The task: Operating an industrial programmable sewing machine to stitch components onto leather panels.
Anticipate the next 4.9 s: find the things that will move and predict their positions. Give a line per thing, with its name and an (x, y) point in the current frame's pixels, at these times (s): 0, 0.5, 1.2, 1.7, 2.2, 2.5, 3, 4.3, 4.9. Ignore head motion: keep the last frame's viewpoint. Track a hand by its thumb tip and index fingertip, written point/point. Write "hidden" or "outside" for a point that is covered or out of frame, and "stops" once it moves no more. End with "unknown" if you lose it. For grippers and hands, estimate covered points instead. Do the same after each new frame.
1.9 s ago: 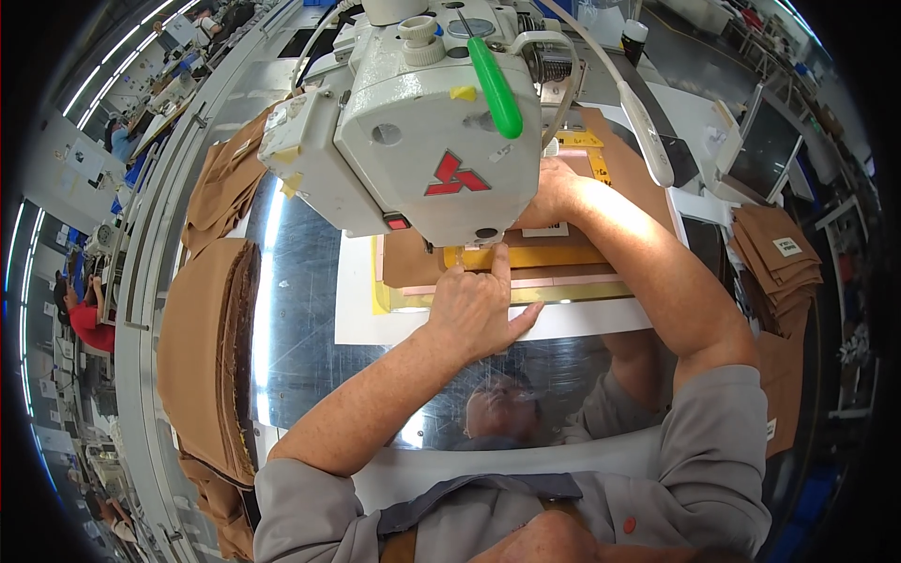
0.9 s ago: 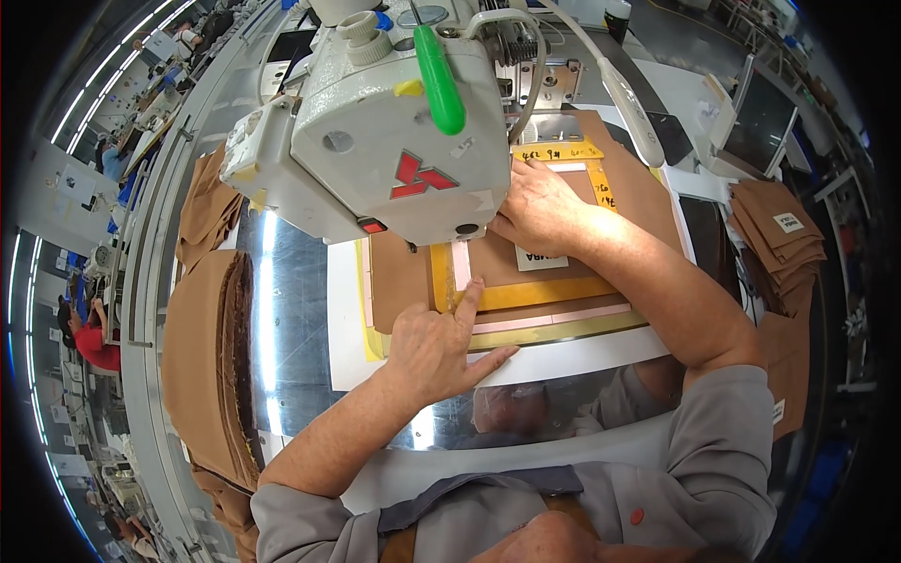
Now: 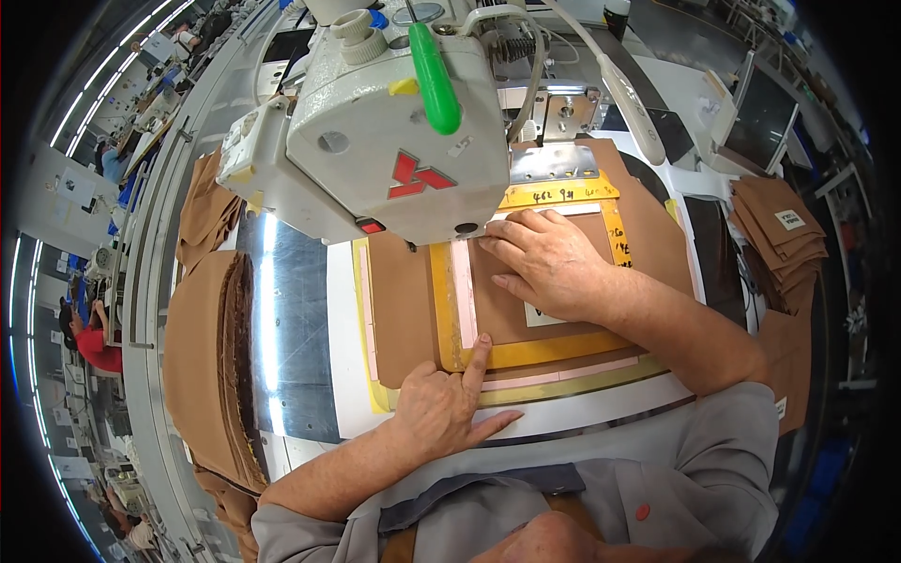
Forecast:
left hand: (507, 418)/(479, 335) (520, 357)/(504, 285) (510, 334)/(495, 267) (552, 334)/(552, 293) (542, 333)/(547, 327) (542, 332)/(542, 329) (570, 325)/(567, 261) (581, 326)/(564, 248) (556, 328)/(544, 257)
right hand: (500, 281)/(489, 243) (507, 312)/(497, 258) (565, 310)/(591, 248) (594, 251)/(604, 233) (595, 228)/(604, 227) (595, 230)/(601, 232) (590, 228)/(603, 224) (597, 255)/(600, 233) (570, 279)/(563, 237)

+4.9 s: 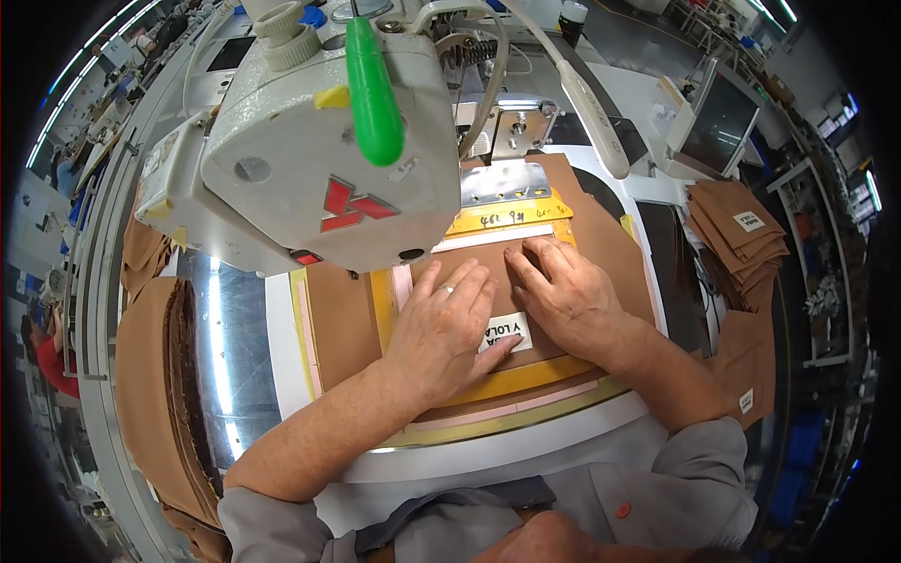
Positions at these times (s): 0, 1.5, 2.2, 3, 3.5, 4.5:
brown pocket piece with white label: (486, 303) (471, 301) (437, 289) (383, 295) (359, 307) (349, 305)
large brown fabric panel: (486, 305) (486, 305) (437, 298) (383, 306) (361, 318) (352, 314)
left hand: (510, 347)/(493, 273) (459, 326)/(437, 272) (421, 315)/(388, 255) (383, 310)/(340, 256) (356, 316)/(319, 266) (426, 281)/(421, 247)
right hand: (522, 295)/(514, 252) (472, 297)/(468, 245) (464, 283)/(475, 236) (430, 288)/(444, 247) (401, 307)/(419, 263) (444, 293)/(442, 253)

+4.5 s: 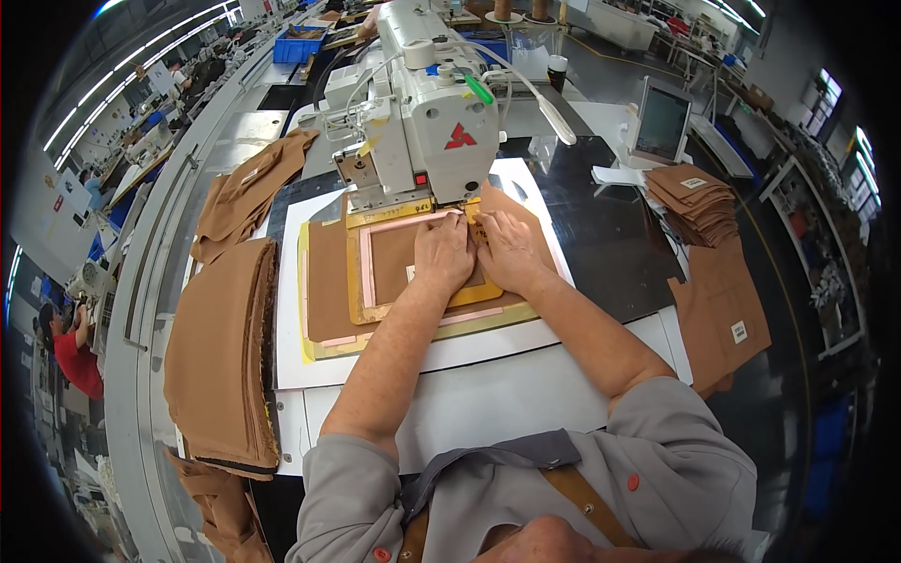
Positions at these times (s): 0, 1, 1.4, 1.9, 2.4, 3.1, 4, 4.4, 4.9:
brown pocket piece with white label: (414, 258) (437, 264) (449, 248) (479, 226) (483, 224) (483, 204) (468, 186) (498, 188) (498, 188)
large brown fabric panel: (417, 262) (427, 266) (433, 259) (449, 247) (455, 240) (468, 214) (480, 187) (495, 191) (495, 191)
left hand: (469, 237)/(465, 217) (453, 251)/(452, 232) (464, 263)/(461, 233) (464, 269)/(460, 235) (464, 262)/(464, 228) (463, 275)/(458, 240) (458, 258)/(443, 219) (451, 304)/(424, 253) (451, 365)/(407, 312)
right hand: (482, 246)/(479, 218) (487, 284)/(488, 282) (486, 289)/(490, 285) (484, 289)/(486, 286) (481, 287)/(477, 279) (478, 278)/(479, 250) (483, 271)/(483, 250) stops

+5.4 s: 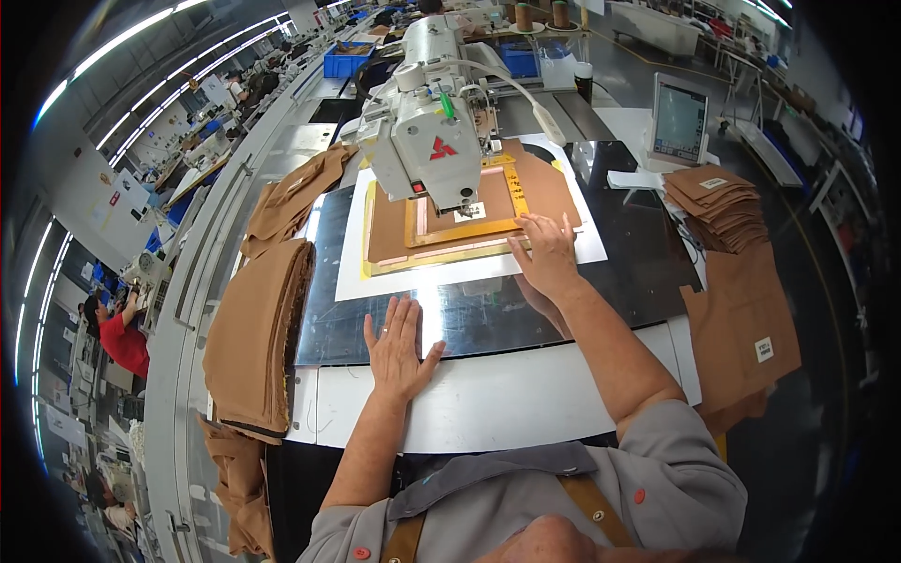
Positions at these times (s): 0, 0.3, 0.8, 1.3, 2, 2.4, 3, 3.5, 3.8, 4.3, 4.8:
brown pocket piece with white label: (469, 203) (469, 203) (505, 192) (526, 282) (528, 294) (542, 300) (760, 345) stops
large brown fabric panel: (472, 204) (472, 204) (506, 195) (520, 281) (524, 295) (540, 297) (745, 338) (741, 334) (748, 333) stops
left hand: (442, 343)/(413, 305) (438, 324)/(418, 298) (440, 240)/(430, 232) (448, 348)/(428, 331) (448, 395)/(414, 347) (443, 365)/(449, 353) (612, 417)/(634, 407) (497, 384)/(506, 364) (485, 375)/(489, 361) (492, 379)/(494, 364) (488, 384)/(491, 372)
right hand: (511, 243)/(516, 223) (564, 216)/(576, 198) (579, 216)/(585, 198) (633, 296)/(630, 296) (624, 307)/(653, 275) (633, 300)/(632, 291) (816, 343)/(824, 338) (767, 357)/(785, 355) (652, 328)/(669, 300) (611, 350)/(618, 327) (603, 356)/(613, 329)

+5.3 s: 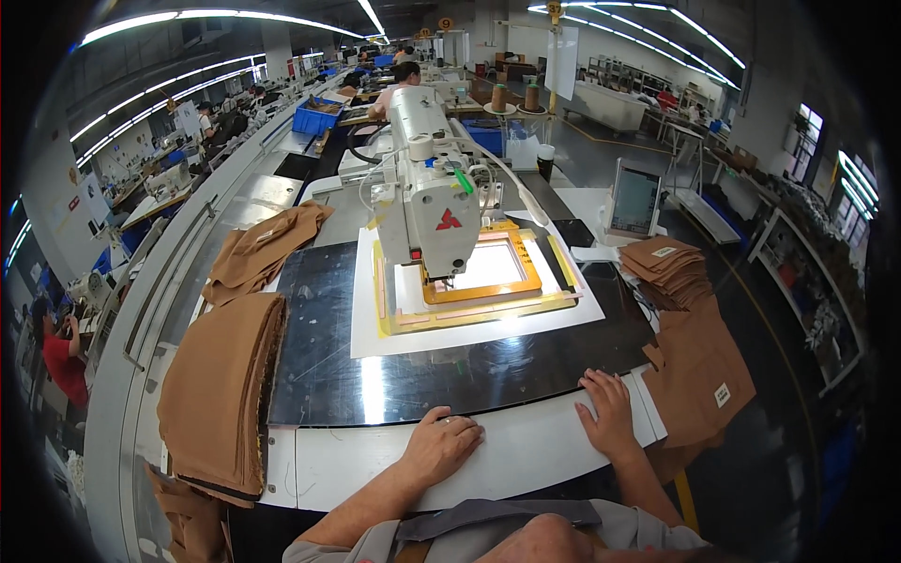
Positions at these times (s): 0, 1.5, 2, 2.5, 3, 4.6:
translucent white strip: hidden (575, 258) (577, 252) (481, 338) (476, 316) (488, 316)
left hand: (476, 441)/(480, 433) (450, 432)/(458, 420) (453, 422)/(462, 413) (479, 334)/(474, 322) (447, 319)/(444, 301) (496, 344)/(461, 309)
right hand: (578, 407)/(584, 383) (573, 260)/(586, 258) (589, 255)/(588, 255) (490, 352)/(496, 344) (513, 316)/(505, 307) (500, 337)/(514, 301)

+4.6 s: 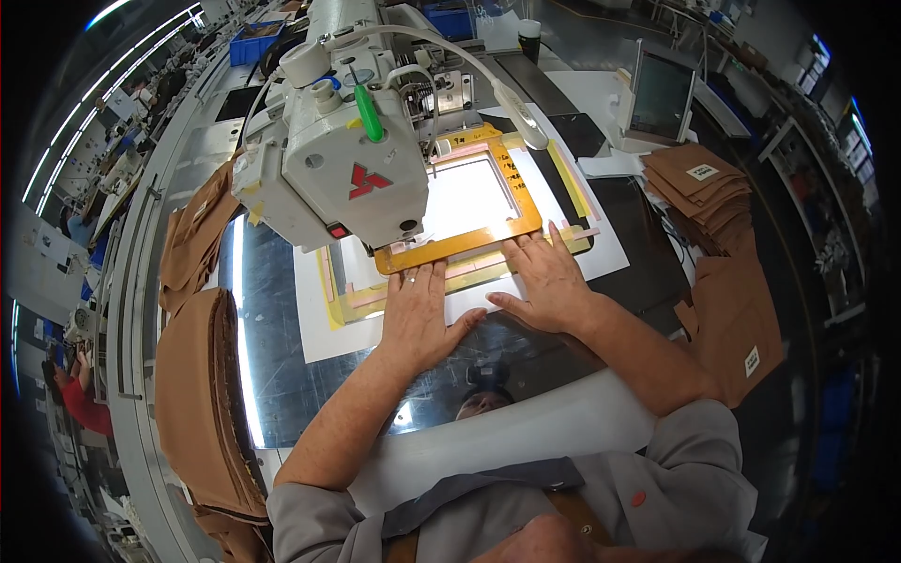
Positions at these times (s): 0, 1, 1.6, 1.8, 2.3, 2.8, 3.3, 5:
large brown fabric panel: (197, 398) (197, 398) (194, 413) (197, 412) (223, 454) (475, 395) (494, 405) (459, 228)
left hand: (485, 311)/(436, 259) (390, 303)/(342, 266) (214, 346)/(208, 344) (205, 350)/(203, 353) (298, 388)/(307, 389) (480, 442)/(454, 388) (397, 351)/(355, 314) (352, 236)/(350, 221)
right hand: (490, 296)/(506, 240) (523, 245)/(556, 209) (530, 228)/(555, 192) (530, 227)/(553, 193) (534, 237)/(531, 214) (573, 283)/(586, 253) (641, 344)/(639, 322) (501, 136)/(505, 136)

